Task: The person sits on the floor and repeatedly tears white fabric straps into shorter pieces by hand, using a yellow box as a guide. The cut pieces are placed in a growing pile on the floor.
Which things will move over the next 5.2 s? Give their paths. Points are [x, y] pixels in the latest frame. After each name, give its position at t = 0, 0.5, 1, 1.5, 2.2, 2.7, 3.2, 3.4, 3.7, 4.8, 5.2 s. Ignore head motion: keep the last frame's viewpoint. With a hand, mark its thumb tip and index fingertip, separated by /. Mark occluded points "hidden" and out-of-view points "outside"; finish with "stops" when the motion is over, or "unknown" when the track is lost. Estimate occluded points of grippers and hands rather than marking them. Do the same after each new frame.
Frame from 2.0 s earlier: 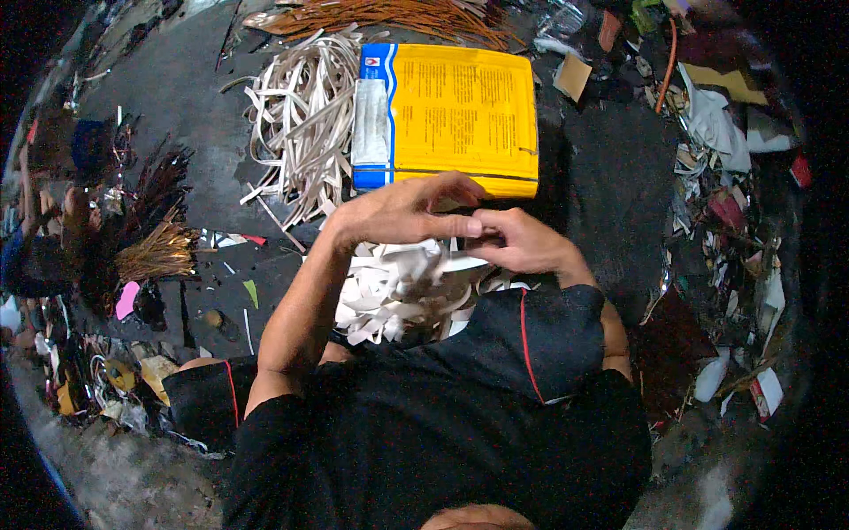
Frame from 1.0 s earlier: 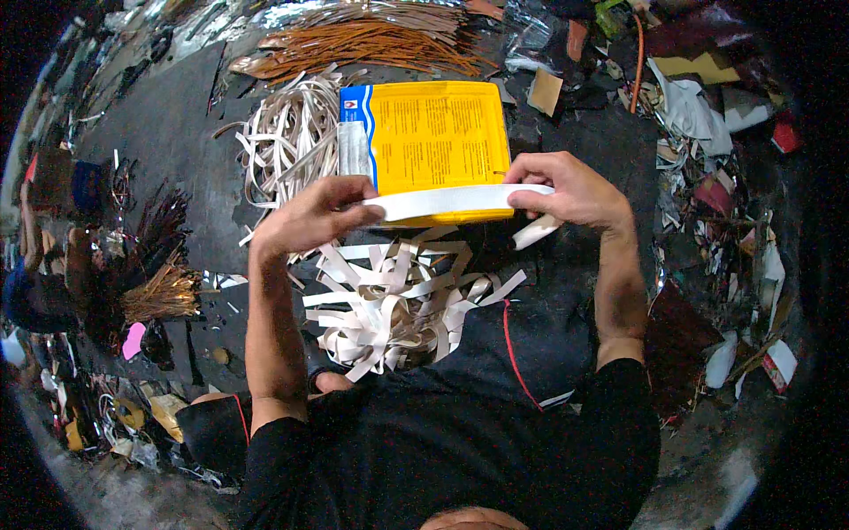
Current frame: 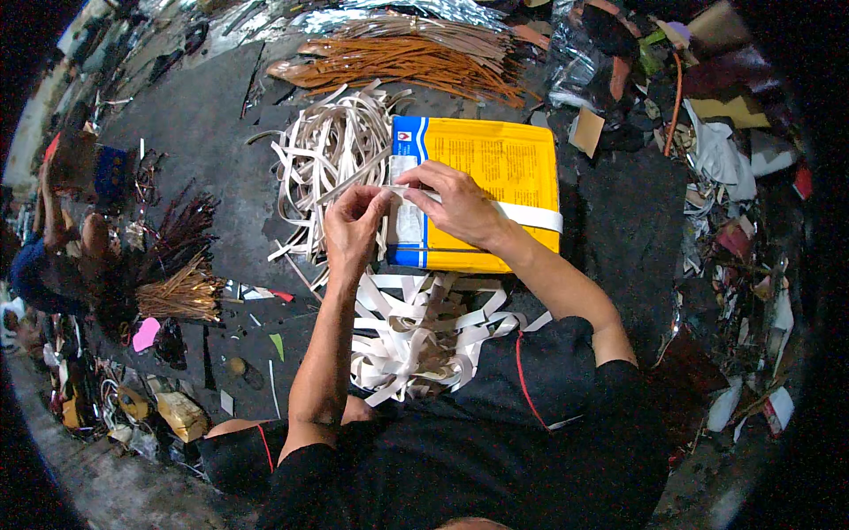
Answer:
white fabric strap: [515, 213] [508, 210] [504, 212] [503, 212] [509, 216] [508, 213] [505, 215] [507, 218] [389, 195] [388, 197] [378, 193]
left hand: [387, 195]/[386, 195] [380, 189]/[384, 198] [383, 198]/[385, 200] [383, 192]/[388, 196] [369, 199]/[371, 202] [339, 208]/[346, 200] [369, 197]/[370, 202] [359, 194]/[360, 200] [342, 191]/[351, 196] [370, 193]/[373, 204] [341, 193]/[355, 201]

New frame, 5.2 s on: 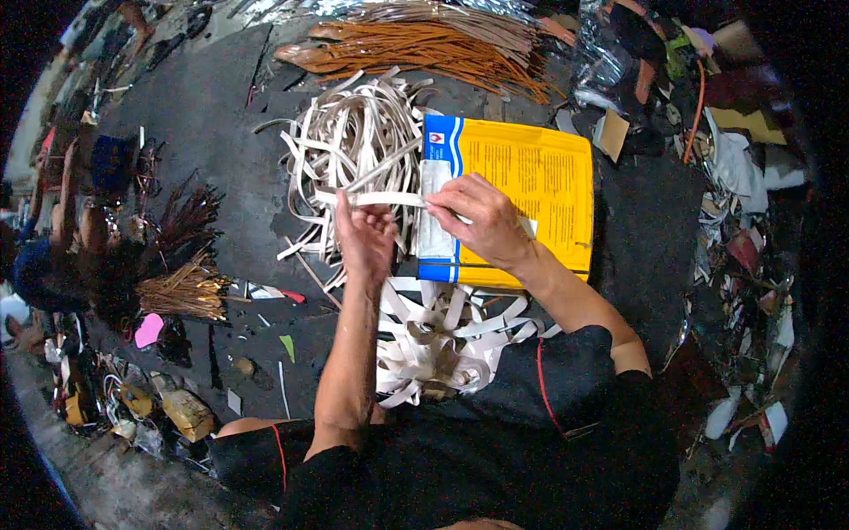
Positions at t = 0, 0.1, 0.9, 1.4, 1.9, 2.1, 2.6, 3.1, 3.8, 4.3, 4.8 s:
white fabric strap: [405, 199] [391, 196] [401, 200] [388, 199] [372, 198] [359, 197] [357, 201] [349, 202] hidden hidden hidden
white fabric strap: hidden hidden hidden hidden hidden hidden hidden hidden hidden [508, 318] [587, 299]
left hand: [360, 194]/[375, 202] [396, 196]/[404, 207] [381, 195]/[384, 207] [366, 193]/[369, 205] [350, 193]/[352, 206] [331, 193]/[339, 199] [408, 194]/[415, 194] [406, 195]/[402, 194] [360, 158]/[360, 144] [522, 325]/[524, 300] [512, 352]/[527, 279]
right hand: [436, 211]/[434, 201] [435, 211]/[434, 202] [441, 215]/[443, 206] [440, 213]/[442, 206] [443, 216]/[438, 205] [440, 212]/[436, 202] [438, 208]/[434, 199] [439, 231]/[438, 200] [477, 327]/[468, 306] [510, 316]/[501, 306] [661, 298]/[662, 297]

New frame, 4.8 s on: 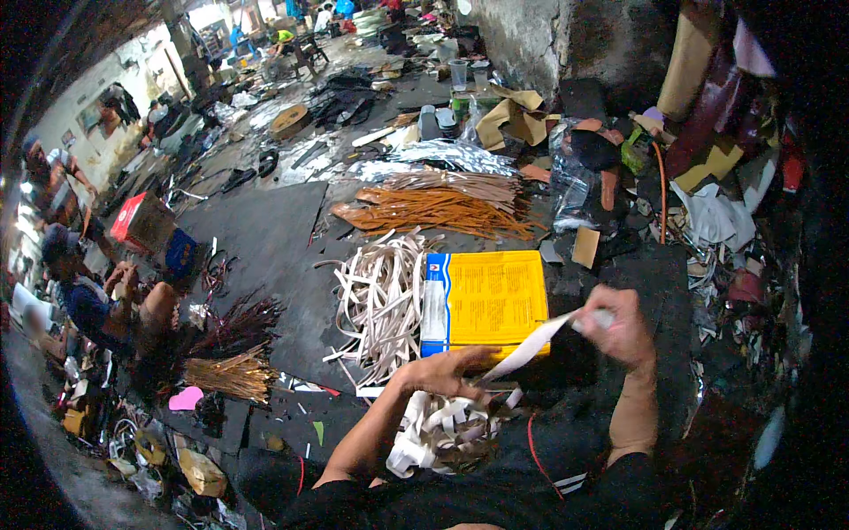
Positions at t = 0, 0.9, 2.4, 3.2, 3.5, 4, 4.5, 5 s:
white fabric strap: [533, 344] [538, 335] [505, 313] [509, 312] [455, 303] [488, 308] [515, 312] [512, 313]
left hand: [490, 398]/[501, 352] [456, 360]/[457, 360] [433, 308]/[436, 311] [421, 305]/[422, 308] [406, 295]/[409, 297] [431, 302]/[433, 305] [424, 307]/[423, 309] [424, 304]/[425, 309]
right hand: [576, 319]/[583, 323] [654, 283]/[656, 294] [604, 300]/[610, 298] [436, 308]/[435, 297] [470, 304]/[469, 296] [492, 289]/[493, 283] [441, 304]/[439, 298] [447, 312]/[437, 305]

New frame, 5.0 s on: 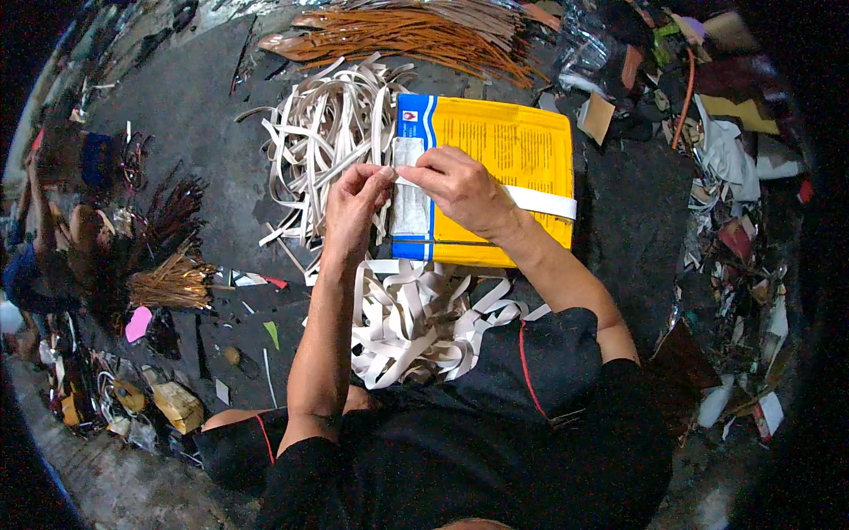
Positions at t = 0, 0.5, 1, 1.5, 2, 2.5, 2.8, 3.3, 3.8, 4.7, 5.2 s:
white fabric strap: [523, 197] [518, 199] [515, 199] [517, 194] [515, 195] [514, 199] [438, 188] [444, 187] [391, 180] [369, 185] [363, 185]
left hand: [387, 170]/[389, 176] [386, 178]/[389, 179] [379, 174]/[384, 177] [345, 182]/[357, 184] [372, 178]/[375, 184] [321, 178]/[357, 177] [371, 173]/[375, 179] [376, 176]/[378, 182] [377, 179]/[380, 190] [382, 180]/[388, 189] [380, 180]/[389, 193]
right hand: [423, 183]/[408, 173] [405, 185]/[409, 176] [408, 187]/[406, 175] [410, 189]/[404, 175] [410, 190]/[403, 175] [412, 188]/[408, 176] [416, 187]/[416, 175] [418, 182]/[413, 171] [410, 189]/[410, 178] stops

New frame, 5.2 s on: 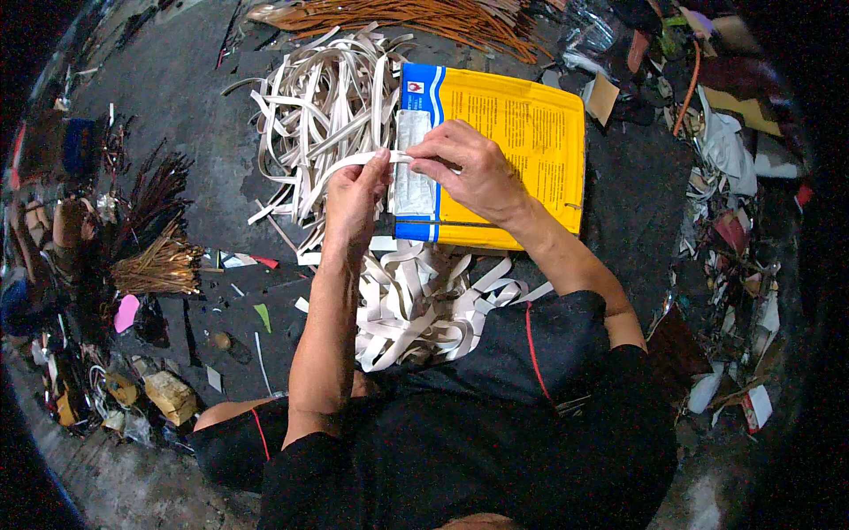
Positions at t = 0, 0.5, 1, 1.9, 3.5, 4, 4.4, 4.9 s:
white fabric strap: [365, 158] [348, 156] [340, 157] [343, 153] hidden hidden hidden hidden
white fabric strap: hidden hidden hidden hidden [527, 286] [539, 199] [446, 162] [538, 181]
left hand: [383, 152]/[391, 166] [368, 150]/[374, 163] [353, 152]/[360, 166] [331, 152]/[333, 168] [514, 306]/[504, 283] [400, 187]/[392, 188] [395, 156]/[393, 154] [394, 149]/[393, 150]
right hand: [421, 166]/[415, 153] [422, 164]/[417, 151] [416, 165]/[414, 155] [427, 163]/[423, 154] [540, 281]/[531, 271] [619, 216]/[616, 209] [454, 159]/[451, 142] [429, 158]/[414, 145]

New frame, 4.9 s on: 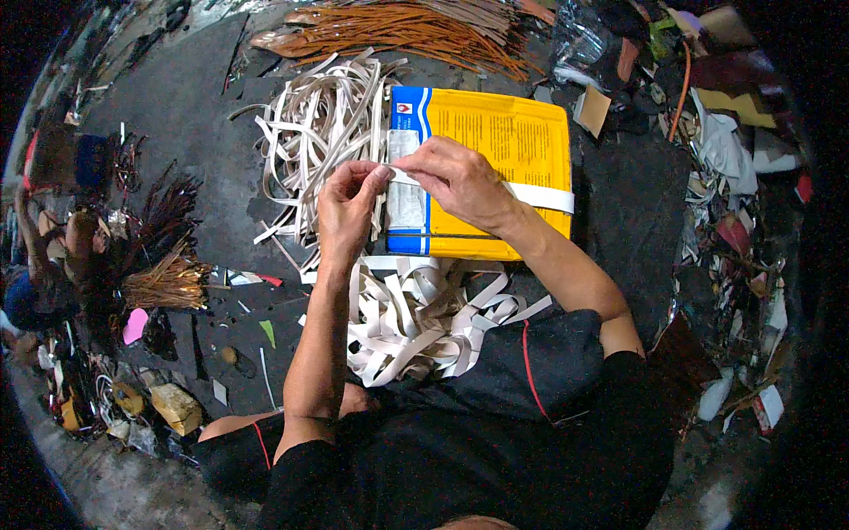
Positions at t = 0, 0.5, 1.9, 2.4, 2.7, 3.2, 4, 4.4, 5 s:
white fabric strap: [523, 193] [514, 190] [512, 192] [516, 194] [511, 194] [389, 175] [388, 175] [389, 176] [366, 177]
left hand: [385, 170]/[384, 171] [380, 167]/[385, 175] [364, 171]/[368, 179] [324, 172]/[338, 179] [375, 172]/[382, 183] [337, 177]/[339, 183] [374, 170]/[383, 177] [376, 170]/[383, 182] [343, 176]/[345, 184]

